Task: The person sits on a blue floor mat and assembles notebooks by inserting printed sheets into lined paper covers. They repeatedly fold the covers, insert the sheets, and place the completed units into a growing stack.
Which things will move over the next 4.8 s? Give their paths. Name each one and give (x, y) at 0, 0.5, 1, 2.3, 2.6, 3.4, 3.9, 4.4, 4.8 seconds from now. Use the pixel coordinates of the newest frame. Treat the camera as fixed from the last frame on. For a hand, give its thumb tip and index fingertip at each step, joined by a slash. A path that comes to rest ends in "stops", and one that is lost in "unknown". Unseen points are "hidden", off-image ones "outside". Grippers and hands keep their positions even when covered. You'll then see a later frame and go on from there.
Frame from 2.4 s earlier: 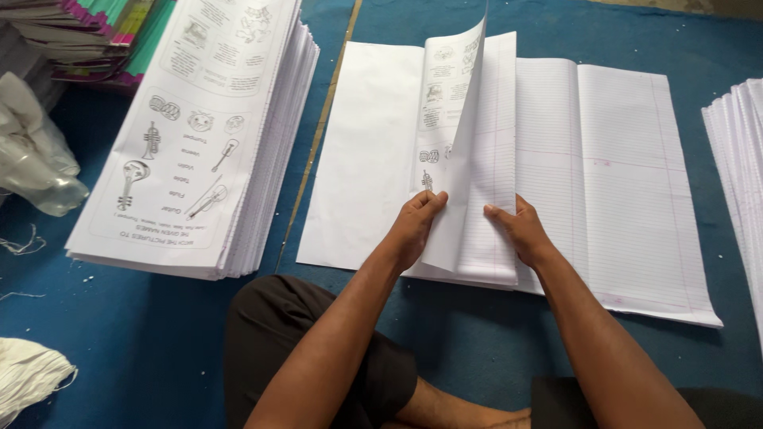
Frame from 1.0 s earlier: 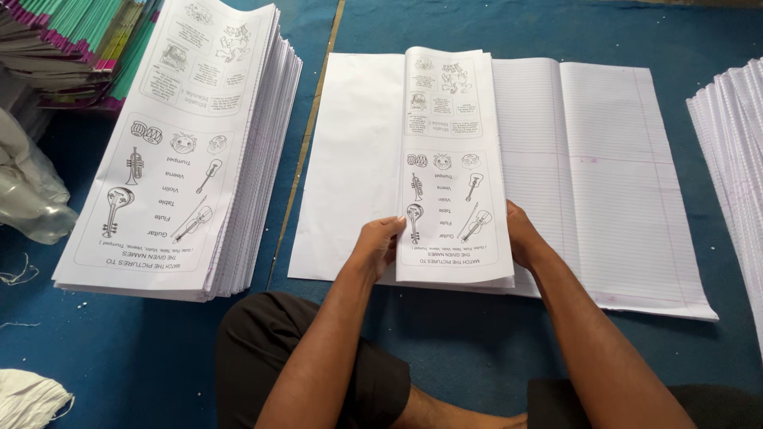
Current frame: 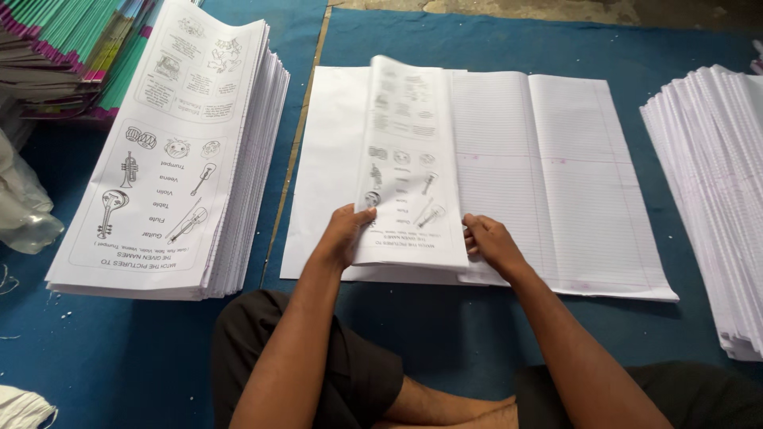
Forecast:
folded booklet with printed instrument pictures: (411, 164) (387, 164) (392, 168) (400, 125) (409, 105) (424, 77) (433, 76) (436, 81) (443, 76)
left hand: (374, 210)/(378, 210) (360, 215)/(370, 215) (367, 221)/(375, 222) (360, 130)/(370, 140) (362, 104)/(372, 101) (369, 123)/(376, 123) (373, 119)/(386, 125) (371, 129)/(376, 125) (382, 141)/(390, 149)
right hand: (468, 216)/(460, 233) (466, 210)/(445, 230) (478, 197)/(437, 215) (460, 218)/(452, 202) (462, 220)/(462, 197) (460, 114)/(464, 95) (462, 128)/(472, 89) (465, 120)/(472, 101) (468, 135)/(470, 119)

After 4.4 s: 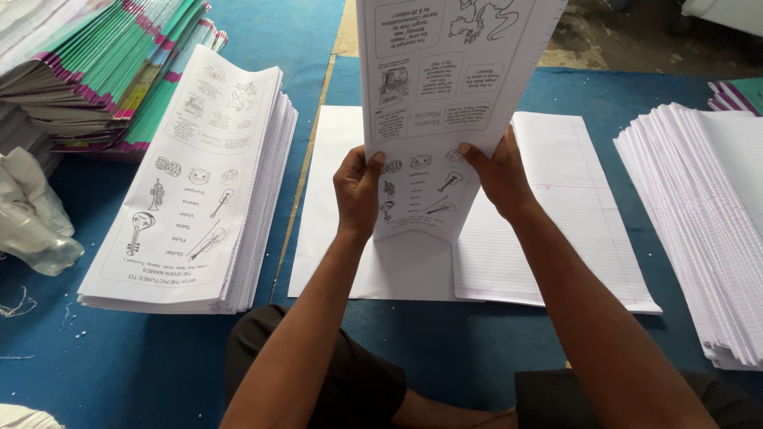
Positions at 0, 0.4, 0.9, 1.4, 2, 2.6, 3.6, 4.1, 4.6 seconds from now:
folded booklet with printed instrument pictures: (436, 113) (442, 109) (436, 108) (437, 88) (435, 94) (361, 106) (187, 160) (178, 160) (186, 160)
left hand: (381, 153)/(385, 150) (389, 164)/(396, 171) (386, 170)/(391, 175) (383, 173)/(390, 172) (387, 173)/(392, 184) (323, 150)/(327, 149) (169, 194)/(162, 185) (172, 189)/(143, 172) (167, 158)/(166, 172)
right hand: (462, 146)/(467, 130) (465, 159)/(466, 146) (461, 162)/(461, 148) (457, 167)/(458, 152) (449, 182)/(449, 170) (397, 175)/(395, 164) (235, 213)/(249, 208) (235, 213)/(264, 182) (232, 205)/(275, 185)

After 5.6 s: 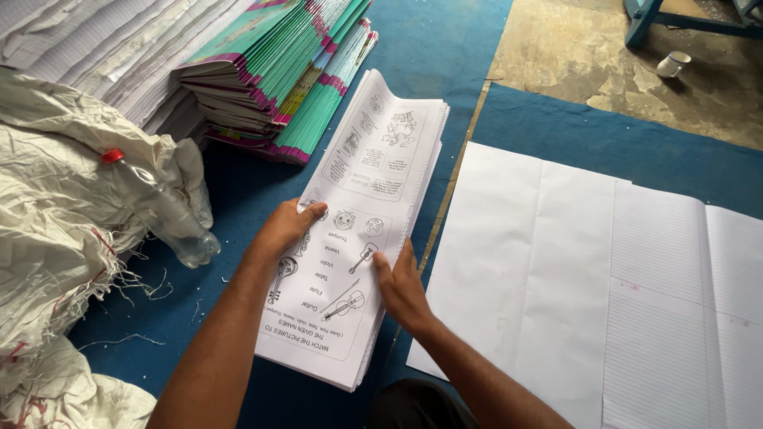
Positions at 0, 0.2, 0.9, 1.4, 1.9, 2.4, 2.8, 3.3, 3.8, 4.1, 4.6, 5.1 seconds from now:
left hand: (326, 205)/(319, 210) (326, 207)/(319, 210) (334, 187)/(325, 203) (340, 157)/(325, 179) (342, 160)/(323, 182) (392, 155)/(362, 132) (478, 277)/(458, 258) (444, 323)/(400, 291) (441, 306)/(427, 304) (441, 307)/(425, 306) (435, 305)/(426, 285) (527, 359)/(521, 347)
right hand: (378, 254)/(405, 236) (388, 220)/(405, 229) (388, 203)/(411, 206) (389, 204)/(412, 206) (390, 205)/(412, 207) (459, 239)/(471, 238) (522, 307)/(535, 295) (585, 384)/(601, 356) (587, 387)/(602, 358) (605, 395)/(618, 369) (599, 427)/(634, 427) (625, 420)/(633, 416)

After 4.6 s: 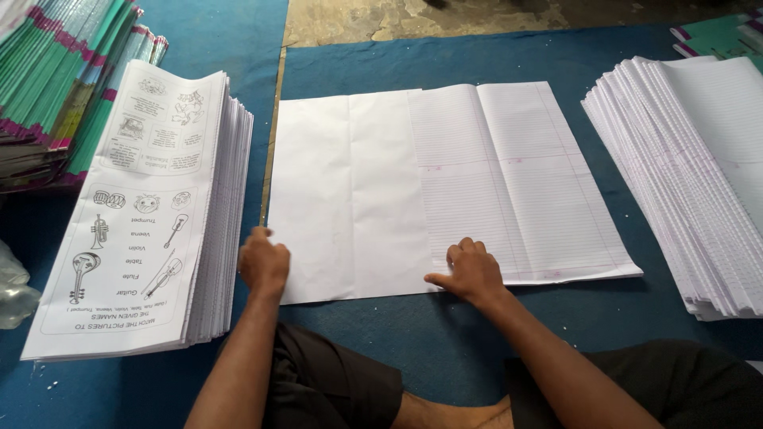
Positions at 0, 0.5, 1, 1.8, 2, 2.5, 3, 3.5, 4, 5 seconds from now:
folded section of lined paper: (727, 161) (727, 161) (727, 161) (727, 161) (727, 161) (727, 161) outside outside (746, 151) (559, 138)
large creased lined sheet: (501, 179) (501, 179) (498, 176) (493, 178) (492, 176) (491, 179) (489, 179) (489, 177) (490, 177) (469, 183)
left hand: (278, 247)/(266, 234) (363, 256)/(360, 251) (437, 237)/(441, 259) (452, 259)/(442, 272) (455, 260)/(442, 273) (456, 261)/(444, 273) (455, 259)/(444, 273) stops
right hand: (426, 281)/(454, 270) (443, 267)/(453, 263) (456, 253)/(466, 256) (540, 216)/(549, 221) (600, 196)/(612, 199) (721, 197)/(738, 203) (719, 186)/(730, 202) (695, 220)/(736, 190) (701, 210)/(723, 190) (584, 159)/(588, 149)

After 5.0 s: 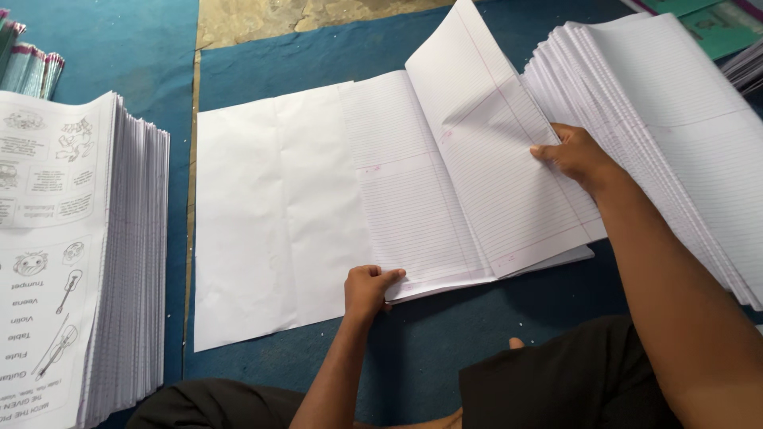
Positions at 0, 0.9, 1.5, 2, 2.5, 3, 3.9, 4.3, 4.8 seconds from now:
folded section of lined paper: (498, 137) (493, 152) (495, 160) (493, 159) (489, 161) (489, 161) (489, 161) (489, 161) (499, 165)
large creased lined sheet: (423, 179) (431, 178) (432, 177) (430, 176) (432, 175) (429, 177) (451, 152) (504, 152) (503, 166)
left hand: (402, 272)/(392, 287) (403, 272)/(394, 286) (402, 271)/(393, 285) (401, 272)/(392, 285) (400, 271)/(391, 286) (401, 274)/(393, 285) (507, 229)/(498, 231) (482, 242)/(482, 247) (483, 255)/(483, 256)
right hand: (532, 152)/(536, 138) (536, 172)/(547, 159) (535, 182)/(546, 172) (534, 179)/(551, 166) (492, 223)/(544, 171) (480, 259)/(518, 197) (469, 211)/(501, 220) (557, 204)/(570, 200) (562, 223)/(577, 213)

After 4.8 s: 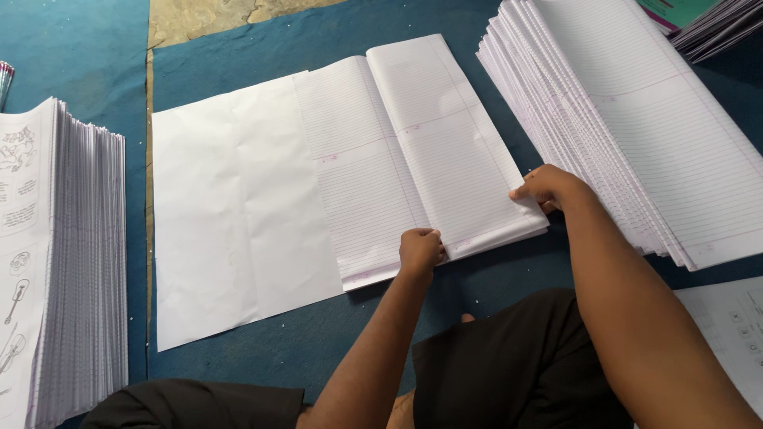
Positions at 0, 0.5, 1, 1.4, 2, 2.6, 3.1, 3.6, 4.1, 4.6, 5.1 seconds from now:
folded section of lined paper: (451, 143) (451, 139) (445, 139) (438, 138) (424, 147) (370, 143) (309, 164) (306, 171) (307, 171) (304, 169) (296, 173)
large creased lined sheet: (451, 143) (451, 138) (446, 139) (438, 139) (422, 149) (362, 147) (297, 169) (295, 175) (296, 175) (293, 172) (283, 178)
plain white creased cover sheet: (243, 203) (243, 203) (243, 203) (243, 203) (243, 203) (243, 203) (243, 203) (243, 203) (243, 203) (229, 201) (219, 196)
left hand: (436, 233)/(438, 233) (459, 230)/(460, 234) (445, 224)/(447, 228) (422, 227)/(426, 231) (404, 241)/(405, 241) (324, 234)/(331, 240) (179, 282)/(177, 284) (179, 300)/(145, 300) (194, 293)/(155, 290) (185, 288)/(165, 286) (150, 262)/(158, 262)
right hand: (512, 196)/(528, 184) (513, 195)/(526, 191) (495, 191)/(518, 179) (486, 174)/(494, 186) (458, 203)/(469, 194) (400, 206)/(402, 192) (341, 230)/(344, 218) (340, 239)/(344, 229) (340, 240)/(344, 231) (339, 238)/(343, 229) (329, 242)/(332, 230)

